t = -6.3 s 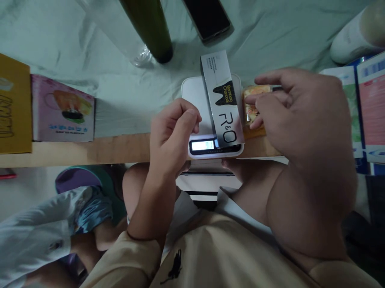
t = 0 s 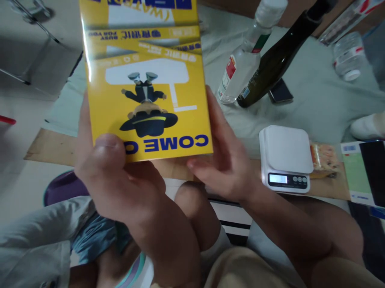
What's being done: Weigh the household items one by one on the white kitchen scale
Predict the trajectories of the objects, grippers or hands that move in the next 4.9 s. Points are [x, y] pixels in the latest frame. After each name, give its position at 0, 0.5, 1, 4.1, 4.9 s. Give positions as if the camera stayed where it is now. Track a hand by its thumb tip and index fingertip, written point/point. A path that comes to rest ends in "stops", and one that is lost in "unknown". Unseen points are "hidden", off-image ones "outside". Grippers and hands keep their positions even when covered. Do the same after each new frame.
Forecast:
yellow COME ON box: [146, 80] outside [348, 131] [371, 107] [374, 111]
right hand: [183, 179]/[204, 86] outside [384, 168]/[369, 141] outside outside

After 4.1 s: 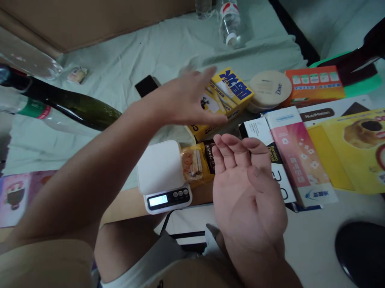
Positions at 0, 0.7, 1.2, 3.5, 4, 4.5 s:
yellow COME ON box: [220, 100] [218, 107] [221, 101] [225, 106] stops
pink cartoon box: [21, 194] [21, 194] [21, 194] [12, 213] outside [107, 194]
left hand: [221, 119]/[216, 73] [194, 140]/[207, 104] [197, 137]/[208, 116] outside outside [79, 197]/[99, 189]
right hand: [247, 163]/[249, 146] [262, 170]/[258, 155] [264, 166]/[266, 162] [34, 222]/[53, 185] unknown

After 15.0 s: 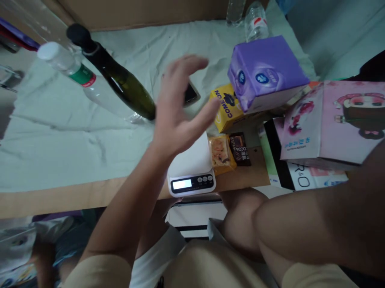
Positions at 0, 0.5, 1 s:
left hand: [241, 107]/[231, 59] [125, 121]/[122, 104] unknown

